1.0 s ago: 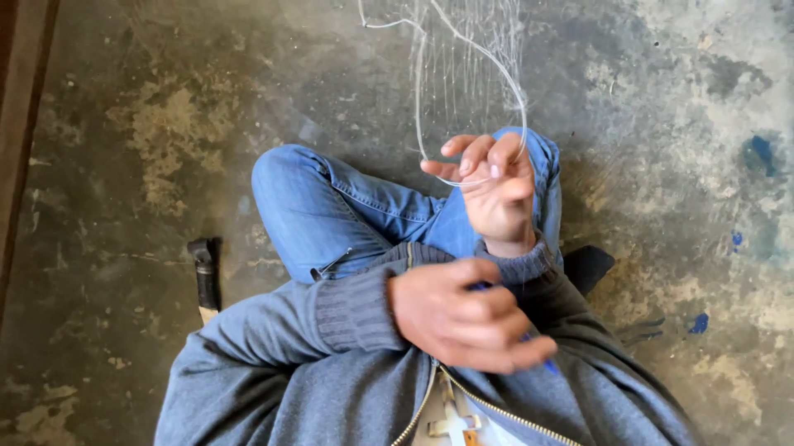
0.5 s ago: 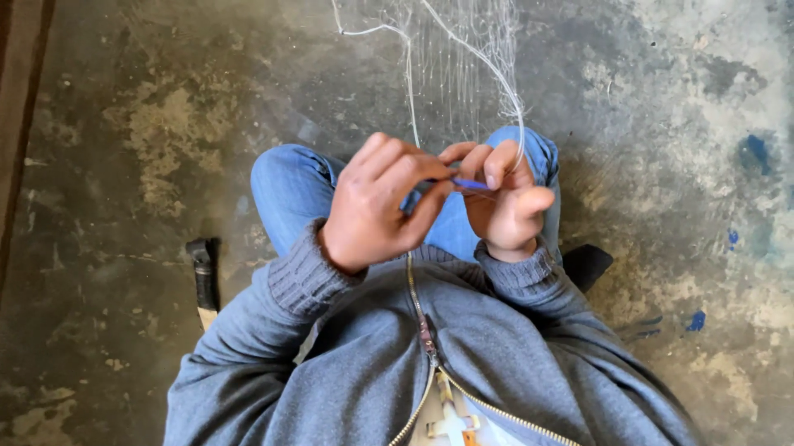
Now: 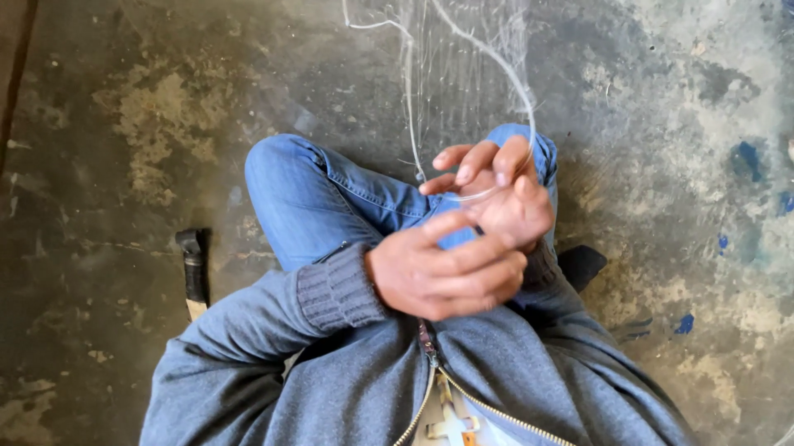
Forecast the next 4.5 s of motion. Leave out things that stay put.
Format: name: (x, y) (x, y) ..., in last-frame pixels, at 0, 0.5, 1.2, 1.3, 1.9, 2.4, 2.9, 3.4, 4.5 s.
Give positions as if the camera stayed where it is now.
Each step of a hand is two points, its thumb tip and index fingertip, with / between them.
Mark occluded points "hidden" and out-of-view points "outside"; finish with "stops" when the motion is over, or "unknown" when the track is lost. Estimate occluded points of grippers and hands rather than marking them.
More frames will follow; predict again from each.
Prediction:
blue netting needle: (503, 263) (536, 346) (528, 387) (527, 396) (545, 387) (480, 143) (518, 145) (434, 303) (497, 159)
clear fishing net with white cord: (471, 87) (488, 110) (481, 126) (480, 127) (484, 129) (504, 92) (498, 77) (509, 87) (489, 77)
left hand: (494, 289)/(517, 282) (527, 339)/(539, 328) (512, 376)/(531, 373) (508, 383)/(530, 380) (521, 381)/(545, 370) (462, 140)/(463, 138) (504, 144)/(507, 130) (444, 287)/(467, 293) (519, 188)/(520, 188)
right hand: (529, 186)/(504, 191) (549, 182)/(528, 188) (514, 190)/(510, 192) (508, 194)/(508, 195) (511, 175)/(486, 167) (537, 148)/(515, 170) (516, 145)/(498, 144) (493, 163)/(523, 172) (534, 152)/(509, 174)

